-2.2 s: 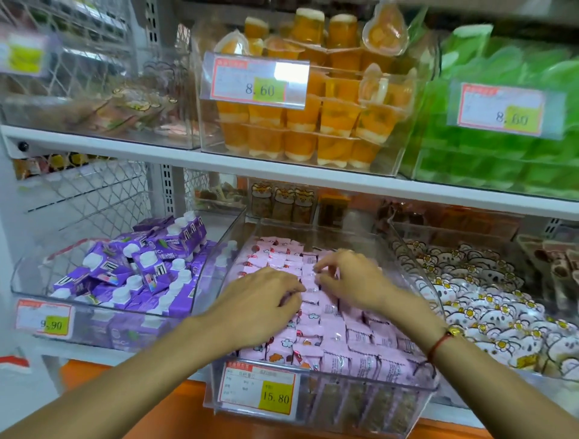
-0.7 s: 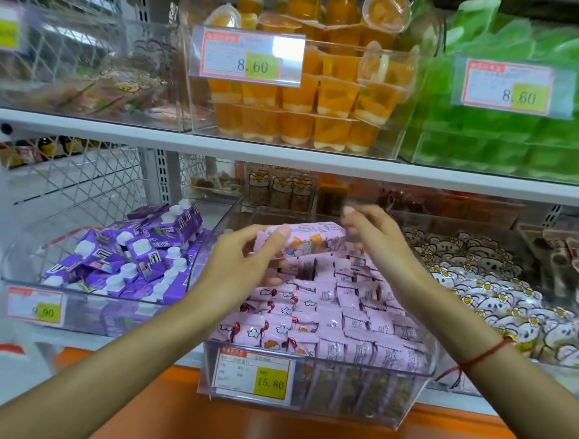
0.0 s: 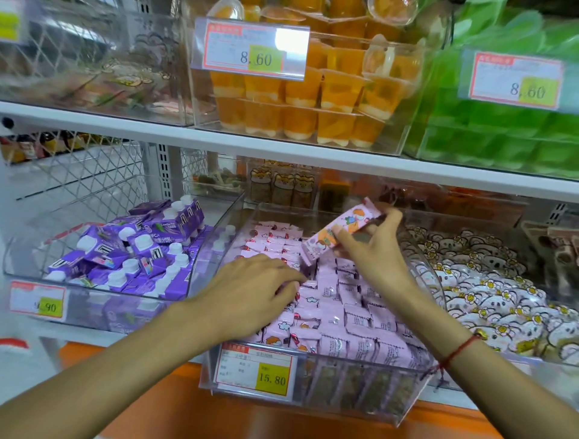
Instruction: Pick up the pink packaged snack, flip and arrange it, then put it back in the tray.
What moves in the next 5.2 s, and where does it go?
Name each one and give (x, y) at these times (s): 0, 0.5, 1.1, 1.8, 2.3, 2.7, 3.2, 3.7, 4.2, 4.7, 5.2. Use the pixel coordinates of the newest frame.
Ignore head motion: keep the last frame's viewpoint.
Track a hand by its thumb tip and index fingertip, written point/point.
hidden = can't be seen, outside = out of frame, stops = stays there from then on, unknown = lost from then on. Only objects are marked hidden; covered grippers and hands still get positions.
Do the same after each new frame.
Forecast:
pink packaged snack bar: (340, 230) (318, 245) (310, 270) hidden hidden hidden hidden hidden hidden hidden hidden
pink packaged snack bar: hidden hidden hidden hidden (293, 254) (294, 261) (272, 211) (303, 216) (314, 220) (312, 232) (298, 256)
left hand: (301, 273)/(314, 264) (301, 279)/(313, 268) (297, 267)/(311, 253) (279, 243)/(294, 240) (300, 257)/(299, 254) (302, 257)/(300, 257) (254, 180)/(258, 185) (264, 182)/(278, 196) (293, 215)/(281, 209) (281, 259)/(284, 246) (280, 258)/(295, 251)
right hand: (338, 226)/(368, 212) (310, 251)/(321, 223) (327, 266)/(307, 260) (299, 274)/(291, 261) (299, 275)/(293, 265) (301, 278)/(291, 263) (305, 266)/(295, 263) (312, 224)/(313, 219) (332, 209)/(324, 214) (305, 228)/(322, 215) (307, 253)/(291, 248)

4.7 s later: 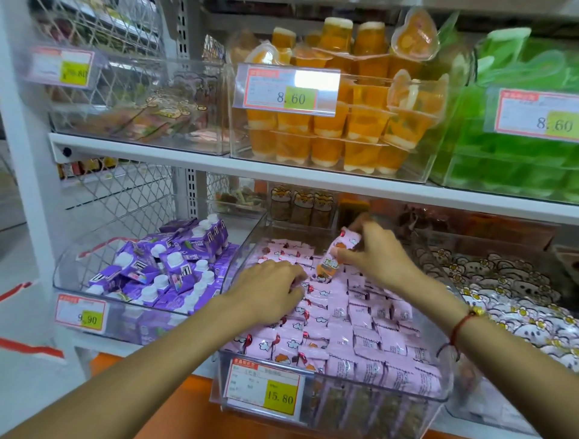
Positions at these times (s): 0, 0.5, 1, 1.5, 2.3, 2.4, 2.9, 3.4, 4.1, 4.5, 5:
pink packaged snack bar: (336, 253) (321, 276) hidden hidden hidden hidden hidden hidden hidden hidden hidden
pink packaged snack bar: hidden hidden hidden (316, 273) (324, 234) (329, 233) (339, 233) (351, 236) (320, 251) (320, 260) hidden
left hand: (305, 279)/(308, 266) (305, 278)/(319, 271) (307, 252)/(319, 253) (324, 267)/(323, 266) (292, 216)/(302, 219) (296, 219)/(307, 222) (330, 243)/(335, 223) (310, 265)/(317, 240) (305, 277)/(314, 269) (301, 279)/(314, 270) (301, 261)/(314, 253)
right hand: (329, 249)/(346, 236) (330, 274)/(314, 268) (325, 285)/(317, 273) (323, 279)/(314, 276) (327, 251)/(339, 216) (335, 251)/(339, 227) (377, 206)/(351, 233) (364, 228)/(380, 226) (328, 242)/(320, 229) (319, 258)/(322, 245) (321, 271)/(314, 257)

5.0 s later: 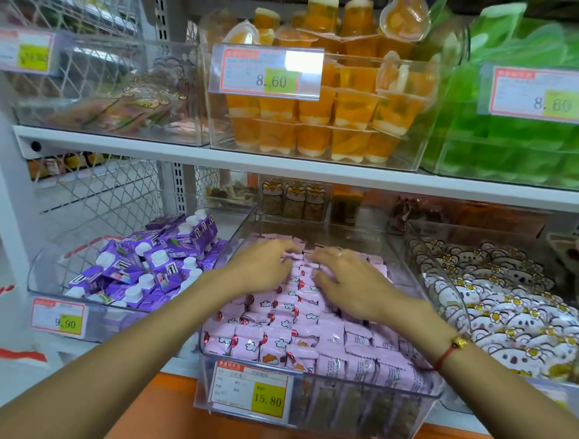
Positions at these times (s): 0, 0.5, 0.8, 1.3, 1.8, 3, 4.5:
pink packaged snack bar: hidden (308, 255) (311, 245) (290, 226) (322, 245) (314, 249) hidden
left hand: (291, 256)/(304, 248) (311, 254)/(311, 254) (313, 223)/(309, 228) (259, 211)/(268, 213) (320, 232)/(318, 227) (302, 276)/(305, 268) (306, 356)/(317, 341)
right hand: (312, 266)/(304, 251) (309, 280)/(303, 263) (308, 280)/(301, 263) (312, 256)/(334, 223) (334, 224)/(331, 241) (311, 247)/(309, 236) (331, 332)/(331, 331)

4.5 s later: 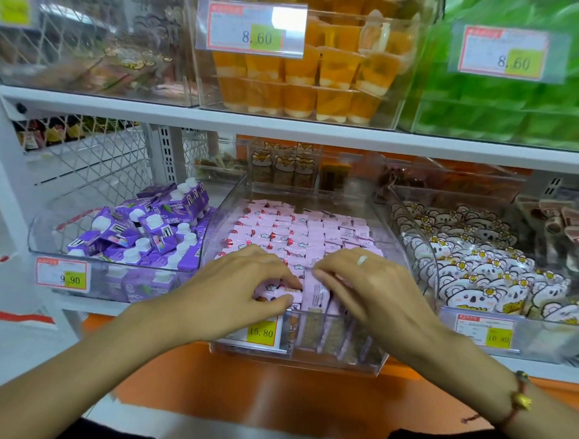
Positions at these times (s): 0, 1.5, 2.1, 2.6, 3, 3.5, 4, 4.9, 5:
pink packaged snack bar: (314, 303) (330, 231) (348, 235) (328, 276) (313, 321) stops
pink packaged snack bar: hidden hidden hidden hidden hidden (316, 280) (313, 279) (314, 239) (309, 223)
left hand: (294, 296)/(304, 285) (299, 228)/(300, 228) (310, 291)/(296, 272) (300, 290)/(293, 290) (310, 296)/(307, 272) (314, 304)/(318, 298) (308, 281)/(301, 270) (315, 266)/(318, 226) (307, 234)/(303, 215)
right hand: (315, 273)/(316, 275) (337, 241)/(339, 220) (377, 226)/(376, 211) (329, 274)/(329, 250) (311, 310)/(297, 283) (333, 296)/(339, 304) (305, 277)/(313, 279) (359, 213)/(343, 223) (366, 202)/(351, 210)

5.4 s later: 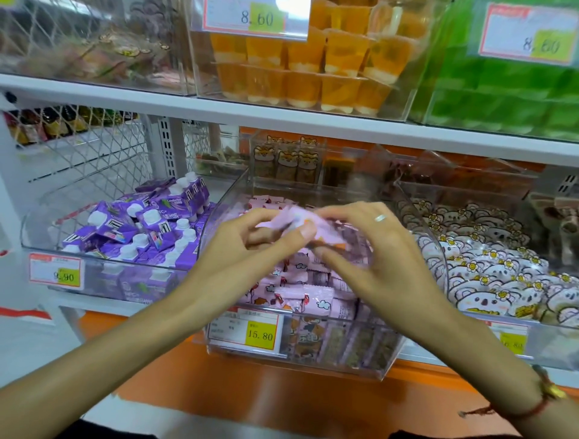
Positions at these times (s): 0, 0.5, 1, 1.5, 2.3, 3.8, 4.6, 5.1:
pink packaged snack bar: (306, 228) (335, 238) (314, 281) hidden hidden hidden hidden hidden
pink packaged snack bar: hidden hidden hidden (323, 265) (322, 245) (345, 227) (318, 270) hidden
left hand: (314, 236)/(306, 223) (304, 282)/(295, 277) (303, 282)/(296, 268) (310, 284)/(327, 260) (311, 283)/(325, 270) (310, 278)/(320, 265) (309, 273)/(312, 263) (309, 263)/(319, 249)
right hand: (314, 248)/(311, 215) (326, 234)/(352, 189) (313, 271)/(300, 272) (318, 251)/(319, 254) (327, 214)/(328, 218) (338, 226)/(369, 193) (325, 262)/(308, 262) (309, 257)/(316, 241)

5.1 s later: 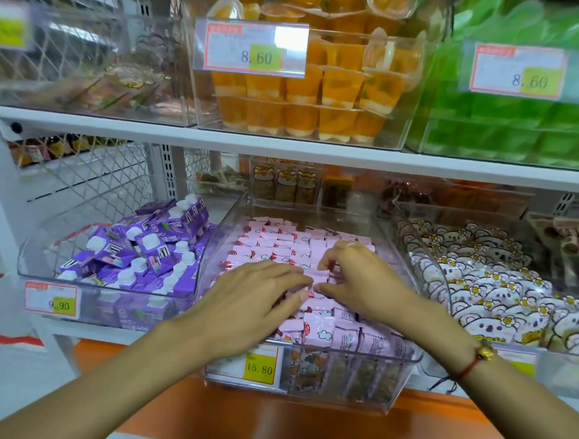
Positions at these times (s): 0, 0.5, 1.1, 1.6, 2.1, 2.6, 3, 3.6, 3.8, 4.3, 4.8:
pink packaged snack bar: (319, 282) (318, 268) (326, 246) (312, 254) (340, 245) (322, 274) hidden hidden hidden hidden hidden
pink packaged snack bar: hidden hidden hidden hidden hidden hidden (319, 256) (316, 255) (318, 258) (345, 221) (309, 243)
left hand: (309, 290)/(319, 274) (307, 295)/(317, 284) (299, 278)/(317, 233) (311, 254)/(305, 241) (313, 300)/(315, 276) (314, 299)/(316, 274) (313, 272)/(318, 260) (310, 280)/(320, 267) (311, 280)/(320, 269) (315, 272)/(312, 212) (292, 233)/(299, 234)
right hand: (309, 282)/(316, 265) (318, 249)/(321, 252) (362, 230)/(352, 233) (310, 272)/(308, 234) (313, 253)/(355, 205) (323, 268)/(319, 251) (326, 267)/(313, 269) (311, 269)/(315, 271) (313, 259)/(319, 264) (379, 197)/(373, 200) (341, 218)/(348, 190)

